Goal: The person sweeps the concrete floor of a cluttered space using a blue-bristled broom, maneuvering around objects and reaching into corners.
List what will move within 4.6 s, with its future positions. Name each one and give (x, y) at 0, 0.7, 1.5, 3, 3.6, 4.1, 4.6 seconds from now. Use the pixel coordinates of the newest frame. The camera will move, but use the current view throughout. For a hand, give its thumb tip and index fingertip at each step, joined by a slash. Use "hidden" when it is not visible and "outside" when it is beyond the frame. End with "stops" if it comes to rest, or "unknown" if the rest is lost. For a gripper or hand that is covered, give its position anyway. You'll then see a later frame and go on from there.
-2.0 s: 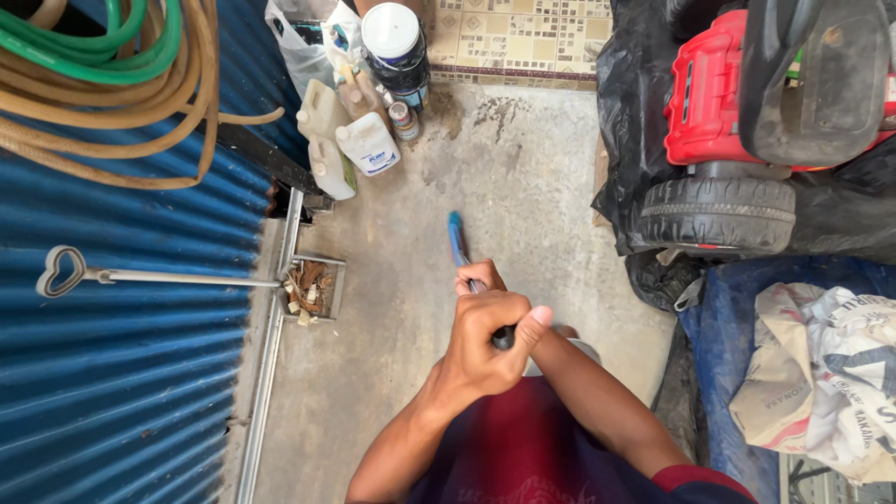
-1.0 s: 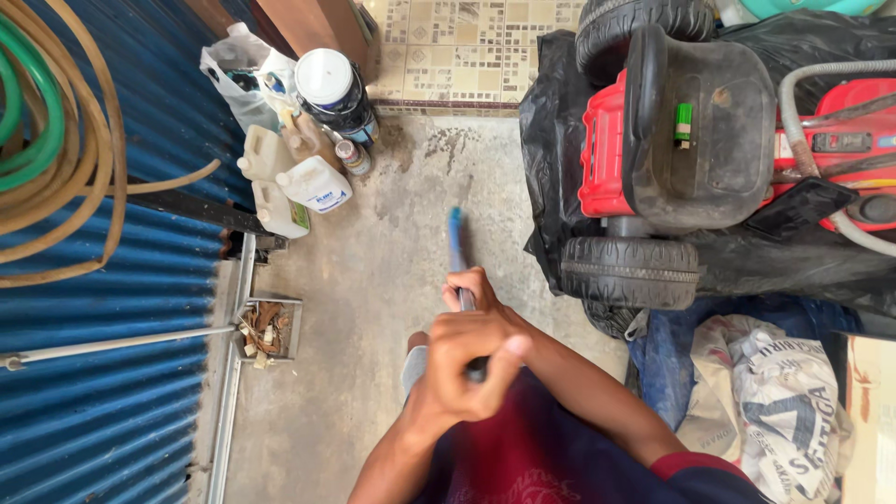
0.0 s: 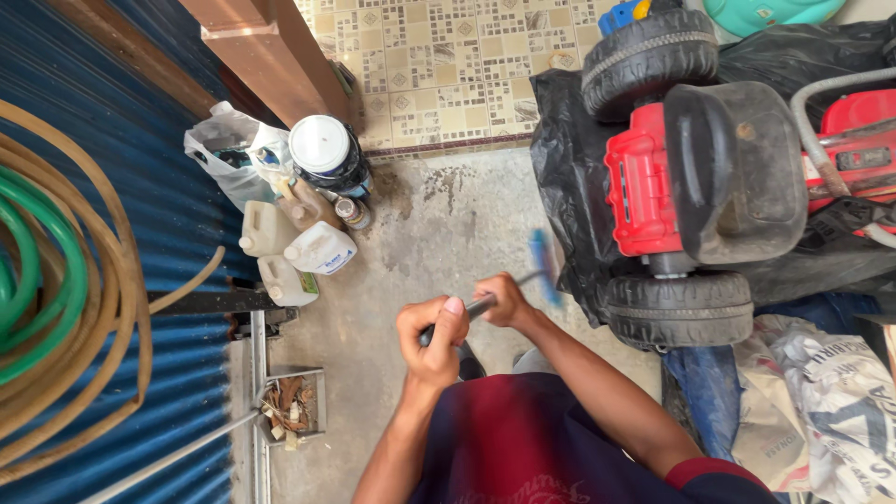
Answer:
blue-bristled broom with gray handle: (526, 279) (491, 217) (530, 150) (482, 70) (402, 58) (411, 117) (417, 125)
left hand: (458, 299)/(458, 333) (450, 238)/(441, 274) (522, 133)/(515, 169) (436, 22)/(436, 59) outside/(434, 5) (396, 69)/(413, 102) (374, 147)/(406, 165)
right hand: (477, 305)/(488, 302) (448, 262)/(464, 258) (484, 209)/(498, 207) (447, 141)/(460, 143) (414, 140)/(428, 138) (421, 204)/(428, 188) (428, 203)/(429, 190)

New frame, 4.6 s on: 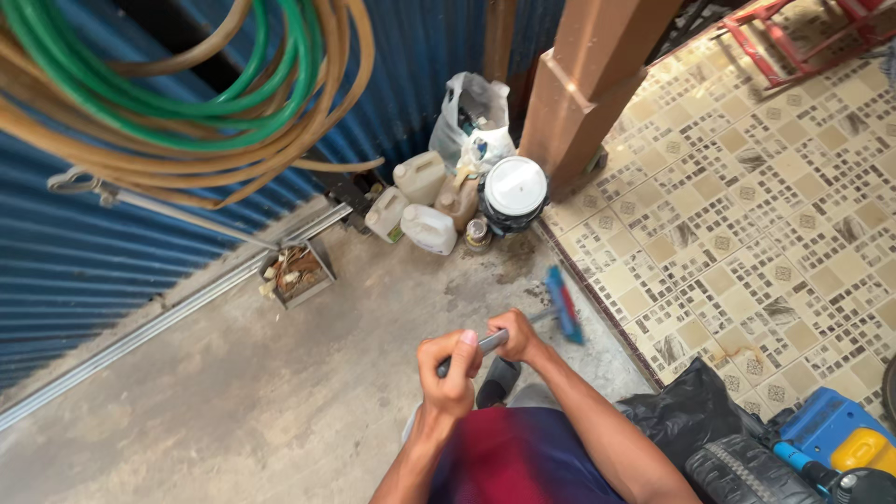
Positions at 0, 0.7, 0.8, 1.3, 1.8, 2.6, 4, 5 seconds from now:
blue-bristled broom with gray handle: (543, 316) (476, 352) (472, 361) (336, 389) (462, 311) (484, 294) (267, 391) (144, 446)
left hand: (470, 331)/(473, 365) (367, 404)/(379, 435) (368, 409)/(378, 440) (341, 458)/(340, 488) (432, 355)/(436, 379) (478, 342)/(485, 360) (317, 423)/(306, 456) (97, 339)/(117, 378)
right hand: (491, 339)/(504, 335) (452, 371)/(458, 363) (449, 374)/(456, 368) (369, 404)/(388, 402) (448, 346)/(460, 334) (467, 340)/(479, 331) (316, 392)/(327, 385) (192, 422)/(200, 408)

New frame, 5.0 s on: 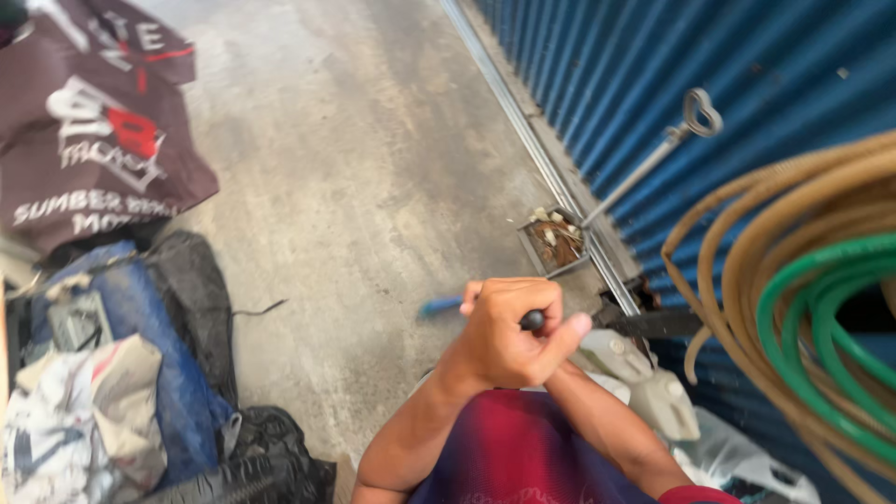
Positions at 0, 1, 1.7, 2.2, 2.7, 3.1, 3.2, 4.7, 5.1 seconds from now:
blue-bristled broom with gray handle: (451, 304) (420, 300) (374, 323) (356, 352) (534, 228) (566, 216) (586, 207) (482, 218) (565, 190)
left hand: (576, 324)/(532, 336) (479, 303)/(460, 345) (388, 381)/(387, 387) (490, 326)/(465, 340) (593, 247)/(571, 273) (663, 224)/(631, 246) (643, 226)/(621, 249) (581, 212)/(544, 224) (602, 199)/(567, 220)
right hand: (458, 308)/(470, 310) (433, 329)/(442, 326) (398, 355)/(415, 350) (388, 347)/(416, 341) (506, 277)/(519, 283) (620, 236)/(593, 249) (563, 244)/(572, 248) (495, 245)/(507, 249) (530, 237)/(539, 238)

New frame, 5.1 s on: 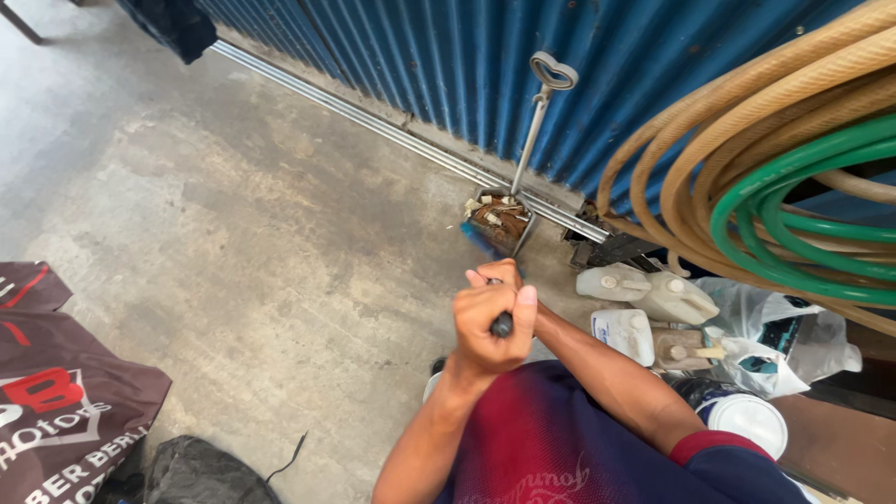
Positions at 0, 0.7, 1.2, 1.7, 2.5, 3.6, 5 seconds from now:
blue-bristled broom with gray handle: (486, 249) (504, 248) (432, 360) (466, 270) (379, 289) (291, 283) (236, 206)
left hand: (532, 287)/(512, 319) (552, 289)/(530, 313) (540, 250)/(518, 280) (506, 325)/(485, 352) (424, 339)/(403, 369) (266, 304)/(282, 327) (131, 242)/(155, 258)
right hand: (480, 288)/(489, 282) (507, 271)/(520, 286) (463, 294)/(474, 299) (473, 301)/(475, 296) (406, 310)/(426, 318) (318, 313)/(328, 309) (266, 251)/(282, 241)

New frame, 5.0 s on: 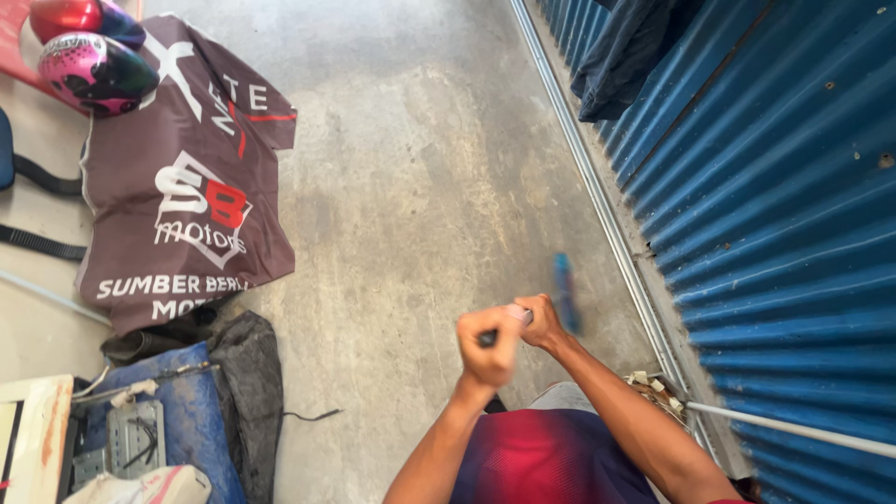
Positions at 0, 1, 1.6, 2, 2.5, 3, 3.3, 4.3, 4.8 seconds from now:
blue-bristled broom with gray handle: (559, 297) (661, 270) (639, 209) (625, 217) (607, 176) (519, 149) (557, 140) (617, 109) (523, 60)
left hand: (518, 311)/(518, 336) (628, 257)/(611, 282) (712, 227)/(681, 255) (688, 209)/(669, 235) (618, 160)/(610, 187) (601, 145)/(580, 170) (559, 130)/(545, 155) (578, 45)/(577, 70) (633, 24)/(616, 47)
right hand: (506, 312)/(526, 317) (581, 294)/(597, 296) (593, 279)/(616, 267) (575, 265)/(582, 267) (557, 234)/(569, 233) (514, 199)/(520, 198) (517, 205)/(539, 201) (552, 163)/(561, 162) (521, 112)/(530, 104)

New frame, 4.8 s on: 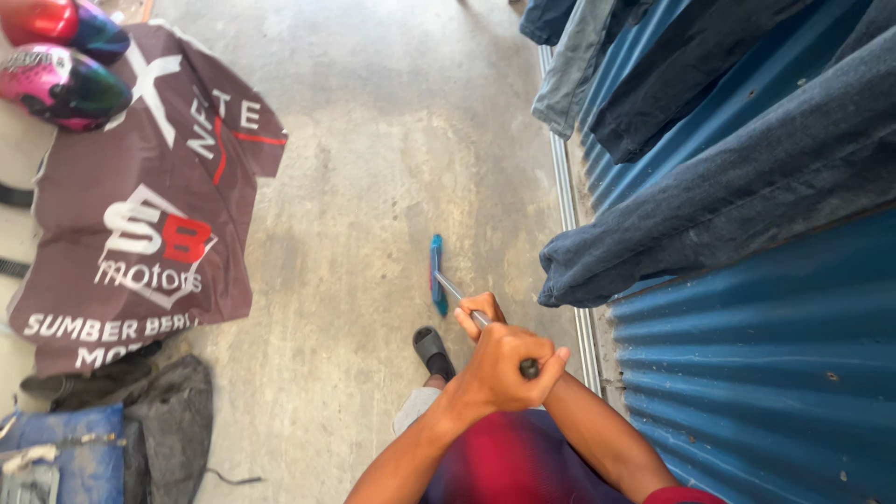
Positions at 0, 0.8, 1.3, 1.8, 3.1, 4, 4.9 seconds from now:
blue-bristled broom with gray handle: (451, 288) (410, 197) (490, 223) (410, 119) (502, 121) (479, 68) (489, 55)
left hand: (562, 348)/(535, 369) (466, 225)/(440, 245) (419, 183)/(409, 207) (466, 123)/(439, 146) (438, 51)/(422, 75) outside/(410, 14) outside
right hand: (457, 309)/(468, 305) (422, 236)/(431, 239) (452, 242)/(456, 241) (420, 172)/(429, 168) (465, 157)/(471, 158) (450, 113)/(455, 114) (458, 103)/(464, 102)

